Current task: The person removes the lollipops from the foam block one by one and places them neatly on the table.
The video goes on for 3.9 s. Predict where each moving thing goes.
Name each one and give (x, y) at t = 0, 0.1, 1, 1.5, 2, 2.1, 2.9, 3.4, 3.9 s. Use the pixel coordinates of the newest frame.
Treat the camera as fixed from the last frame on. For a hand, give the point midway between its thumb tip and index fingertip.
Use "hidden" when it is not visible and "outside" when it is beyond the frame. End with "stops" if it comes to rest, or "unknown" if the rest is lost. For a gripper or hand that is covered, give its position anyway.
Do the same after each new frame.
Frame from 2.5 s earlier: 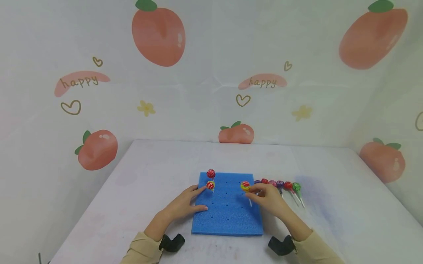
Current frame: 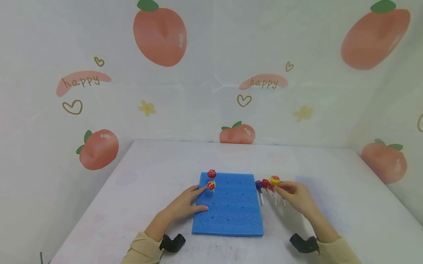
yellow and red lollipop: (274, 180) (276, 180) (287, 179) (295, 178) (300, 179) (301, 179) (306, 182) (308, 184) (308, 186)
right hand: (275, 190) (276, 190) (289, 189) (297, 188) (303, 187) (303, 188) (309, 190) (311, 192) (311, 195)

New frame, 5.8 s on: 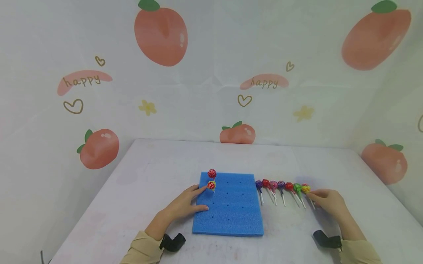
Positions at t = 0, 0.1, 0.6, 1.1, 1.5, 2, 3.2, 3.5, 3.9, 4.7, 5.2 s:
yellow and red lollipop: (211, 185) (211, 185) (211, 185) (211, 185) (211, 185) (211, 185) (212, 187) (212, 187) (212, 184) (222, 180) (230, 180)
right hand: (309, 197) (309, 196) (305, 189) (276, 185) (249, 187) (224, 191) (209, 192) (210, 192) (209, 190) (219, 188) (227, 188)

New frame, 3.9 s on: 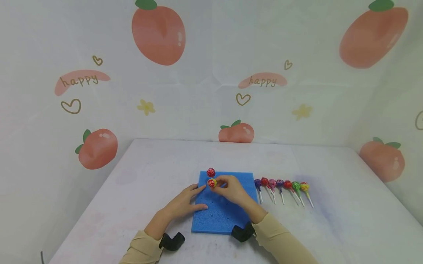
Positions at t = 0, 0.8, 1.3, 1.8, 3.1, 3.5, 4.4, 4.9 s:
yellow and red lollipop: (211, 183) (221, 179) (229, 179) (233, 177) (243, 169) (245, 168) (267, 160) (272, 159)
right hand: (208, 189) (218, 187) (226, 187) (230, 186) (240, 177) (242, 175) (263, 166) (269, 166)

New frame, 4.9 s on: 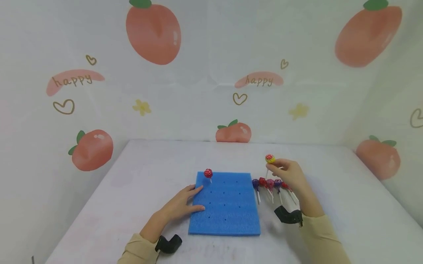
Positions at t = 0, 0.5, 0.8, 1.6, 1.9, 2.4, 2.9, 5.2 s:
yellow and red lollipop: (270, 158) (273, 160) (279, 162) (305, 169) (310, 172) (311, 176) (312, 180) (309, 186)
right hand: (267, 165) (270, 167) (277, 169) (305, 176) (311, 178) (313, 182) (313, 187) (311, 193)

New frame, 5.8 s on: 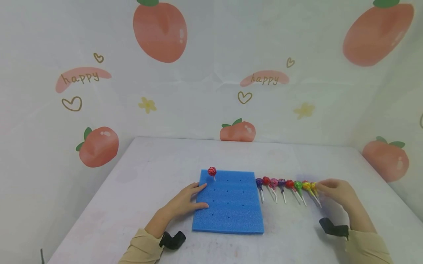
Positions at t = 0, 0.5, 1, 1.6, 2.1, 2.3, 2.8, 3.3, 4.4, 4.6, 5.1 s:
red lollipop: (212, 171) (212, 171) (212, 171) (212, 171) (212, 171) (213, 172) (214, 172) (215, 167) (229, 167) (231, 166) (239, 168)
right hand: (318, 186) (290, 177) (244, 177) (218, 178) (211, 179) (211, 179) (211, 179) (213, 176) (225, 176) (228, 176) (236, 177)

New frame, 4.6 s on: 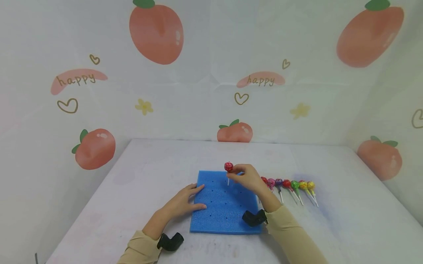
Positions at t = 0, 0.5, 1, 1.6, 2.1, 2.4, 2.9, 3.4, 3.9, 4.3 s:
red lollipop: (229, 166) (236, 168) (243, 169) (253, 169) (263, 169) (268, 168) (280, 168) (291, 169) (300, 171) (311, 173)
right hand: (226, 176) (233, 177) (240, 178) (251, 178) (261, 178) (267, 178) (279, 177) (291, 178) (301, 179) (312, 181)

